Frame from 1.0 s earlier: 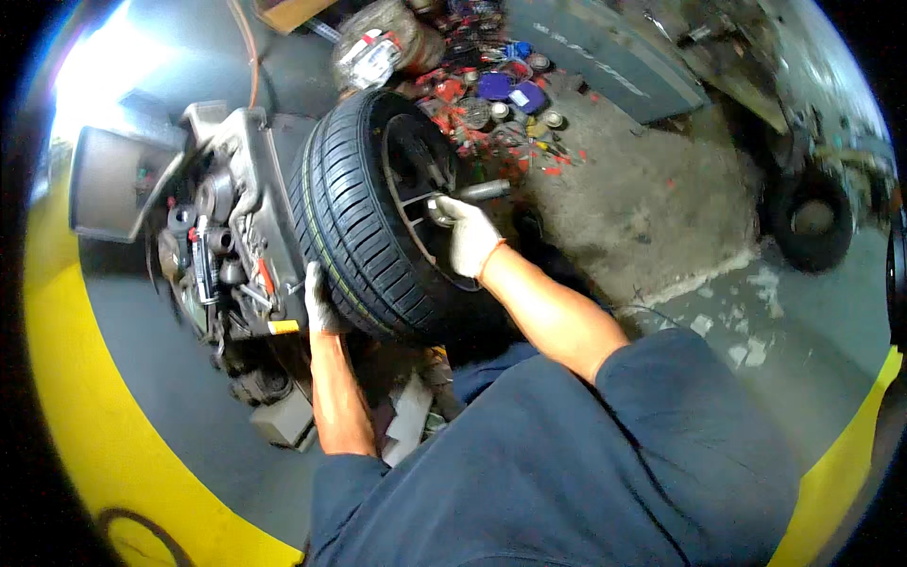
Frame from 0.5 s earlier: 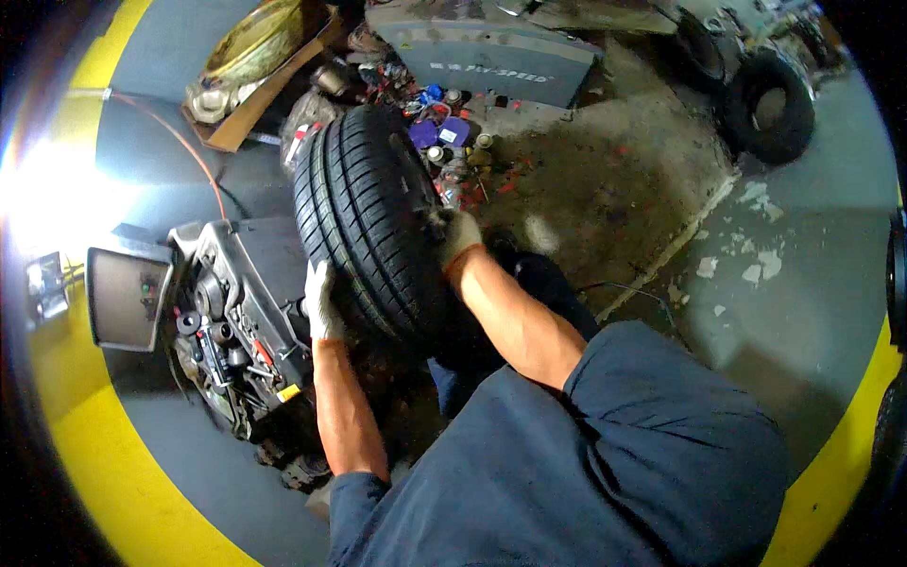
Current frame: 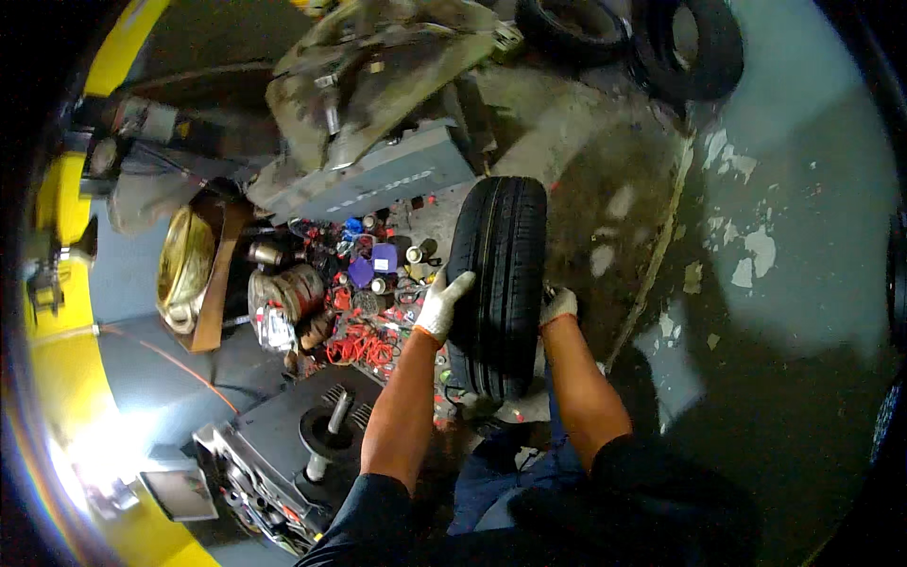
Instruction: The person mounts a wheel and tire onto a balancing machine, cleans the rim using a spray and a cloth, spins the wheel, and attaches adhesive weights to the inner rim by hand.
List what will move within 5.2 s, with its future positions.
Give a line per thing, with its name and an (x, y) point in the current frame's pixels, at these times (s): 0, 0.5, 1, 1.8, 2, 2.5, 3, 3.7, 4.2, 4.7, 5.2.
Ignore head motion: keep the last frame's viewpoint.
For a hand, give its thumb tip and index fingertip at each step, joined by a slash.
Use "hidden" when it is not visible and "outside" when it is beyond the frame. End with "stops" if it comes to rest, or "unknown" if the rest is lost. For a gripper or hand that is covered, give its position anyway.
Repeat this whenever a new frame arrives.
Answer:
black tire on alloy wheel: (497, 286) (534, 214) (528, 206) (511, 204) (512, 198) (531, 164) (518, 192) stops
left hand: (469, 273)/(463, 261) (512, 196)/(481, 184) (500, 177)/(475, 174) (468, 184)/(453, 180) (467, 181)/(455, 170) (515, 182)/(509, 183) (412, 237)/(430, 214) (100, 457)/(106, 493) (106, 440)/(107, 446) (448, 417)/(443, 403) (490, 386)/(486, 377)
right hand: (551, 282)/(543, 280) (595, 233)/(595, 234) (560, 211)/(574, 206) (554, 176)/(568, 176) (586, 183)/(602, 187) (515, 171)/(547, 155) (406, 197)/(413, 206) outside (756, 158)/(774, 160) (708, 277)/(722, 275) (713, 264)/(717, 271)

